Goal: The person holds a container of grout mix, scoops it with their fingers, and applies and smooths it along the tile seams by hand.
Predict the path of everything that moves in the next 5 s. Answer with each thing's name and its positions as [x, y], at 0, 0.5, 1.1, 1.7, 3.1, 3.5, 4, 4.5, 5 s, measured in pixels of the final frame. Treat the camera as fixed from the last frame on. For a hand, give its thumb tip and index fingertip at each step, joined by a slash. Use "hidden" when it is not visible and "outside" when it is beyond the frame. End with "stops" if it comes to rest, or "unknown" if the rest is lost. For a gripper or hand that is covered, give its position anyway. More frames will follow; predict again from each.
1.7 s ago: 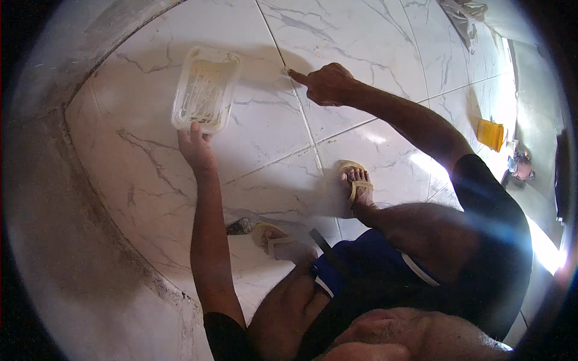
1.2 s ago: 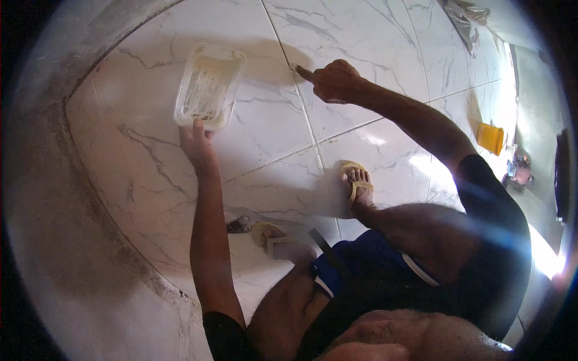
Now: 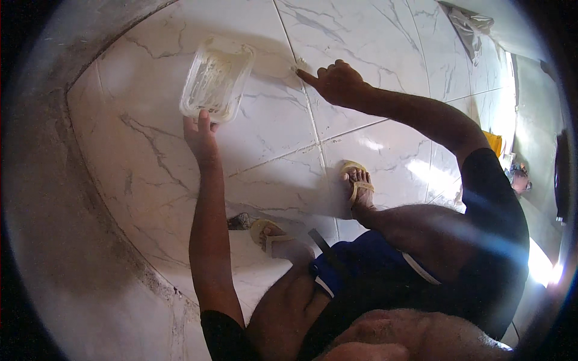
clear plastic grout container: [217, 80] [218, 80] [218, 80] [219, 79] [215, 84] [208, 107] [216, 115] [216, 116] [222, 118]
left hand: [203, 110]/[195, 102] [204, 111]/[197, 102] [203, 109]/[196, 102] [204, 110]/[196, 102] [200, 112]/[196, 104] [193, 146]/[190, 134] [199, 163]/[197, 145] [198, 167]/[195, 148] [199, 168]/[200, 146]
right hand: [325, 84]/[302, 68] [324, 76]/[301, 62] [329, 77]/[302, 60] [330, 72]/[299, 58] [313, 83]/[298, 55] [324, 87]/[307, 59] [318, 88]/[302, 59] [320, 87]/[297, 63] [330, 91]/[306, 66]

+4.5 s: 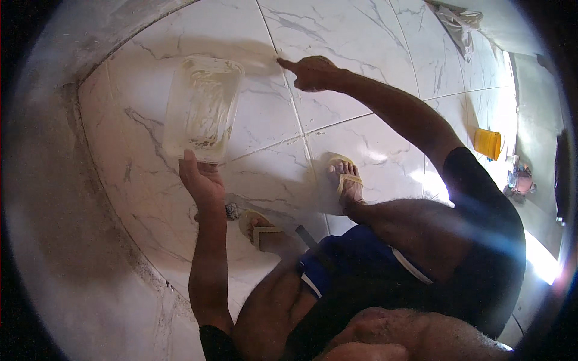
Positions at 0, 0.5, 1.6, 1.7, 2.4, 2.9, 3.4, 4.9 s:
clear plastic grout container: [204, 108] [209, 109] [219, 117] [219, 118] [252, 112] [242, 86] [237, 95] [238, 103]
left hand: [186, 152]/[186, 137] [187, 152]/[190, 135] [198, 161]/[197, 146] [198, 160]/[198, 145] [249, 143]/[228, 135] [239, 113]/[221, 110] [230, 123]/[216, 120] [232, 134]/[215, 129]
right hand: [302, 85]/[281, 64] [312, 88]/[290, 67] [300, 133]/[287, 107] [305, 151]/[285, 126] [298, 117]/[271, 101] [296, 70]/[281, 51] [300, 72]/[283, 51] [308, 55]/[283, 49]

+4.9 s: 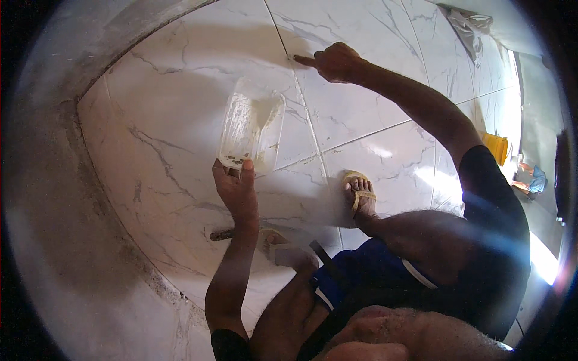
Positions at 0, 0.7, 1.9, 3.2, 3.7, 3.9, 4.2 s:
clear plastic grout container: [252, 125] [254, 128] [256, 131] [254, 140] stops
left hand: [248, 161]/[228, 152] [249, 162]/[228, 154] [250, 166]/[231, 156] [244, 173]/[227, 164] stops
right hand: [322, 67]/[295, 60] [305, 75]/[289, 53] [315, 73]/[302, 46] [297, 87]/[293, 54] [301, 100]/[285, 66] [302, 98]/[289, 64] [307, 89]/[300, 58]

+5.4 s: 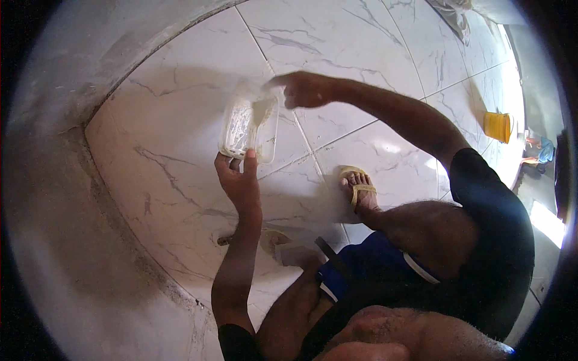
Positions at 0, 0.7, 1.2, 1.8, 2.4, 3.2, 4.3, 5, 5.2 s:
clear plastic grout container: [249, 123] [241, 131] [241, 130] [242, 133] [240, 132] [234, 120] [235, 126] stops
left hand: [250, 151]/[230, 147] [240, 157]/[223, 155] [241, 159]/[223, 155] [240, 163]/[223, 159] [236, 159]/[222, 155] [237, 145]/[219, 145] [236, 154]/[218, 153] stops
right hand: [287, 107]/[267, 91] [292, 76]/[272, 57] [295, 67]/[272, 56] [293, 67]/[271, 53] [294, 76]/[269, 60] [285, 70]/[267, 52] [294, 63]/[270, 53] [296, 60]/[272, 54] [294, 57]/[271, 48]

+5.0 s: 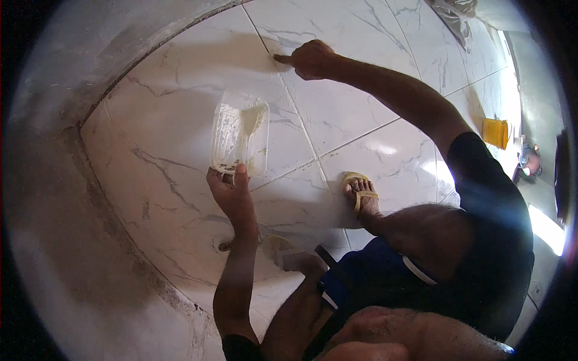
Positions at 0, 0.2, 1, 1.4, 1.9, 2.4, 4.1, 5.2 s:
left hand: [240, 165]/[221, 160] [239, 166]/[221, 161] [241, 163]/[223, 160] [252, 162]/[228, 155] [249, 154]/[226, 150] unknown
right hand: [302, 63]/[277, 55] [300, 60]/[276, 49] [291, 87]/[270, 74] [284, 117]/[266, 109] [286, 79]/[262, 71] [292, 62]/[274, 48] [286, 73]/[274, 53] [280, 84]/[259, 78]

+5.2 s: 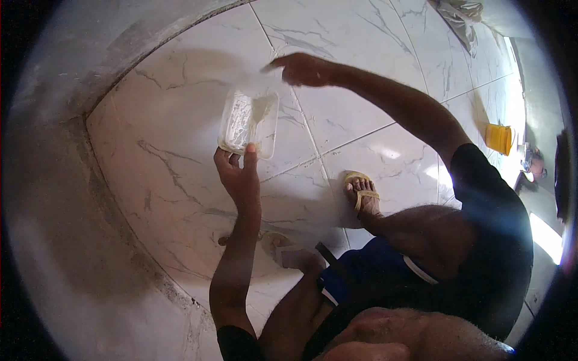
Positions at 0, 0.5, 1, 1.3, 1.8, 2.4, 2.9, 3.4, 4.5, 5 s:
clear plastic grout container: [249, 119] [207, 108] [211, 107] [212, 106] [214, 106] stops
left hand: [249, 146]/[230, 141] [195, 136]/[193, 131] [199, 136]/[194, 128] [200, 135]/[195, 128] [201, 135]/[196, 126] stops
right hand: [285, 79]/[265, 72] [292, 57]/[279, 43] [291, 55]/[280, 40] [292, 55]/[279, 41] [293, 61]/[281, 44] [300, 59]/[288, 45] [297, 62]/[286, 46] [288, 45]/[277, 30] [299, 41]/[281, 29] [296, 48]/[274, 45]

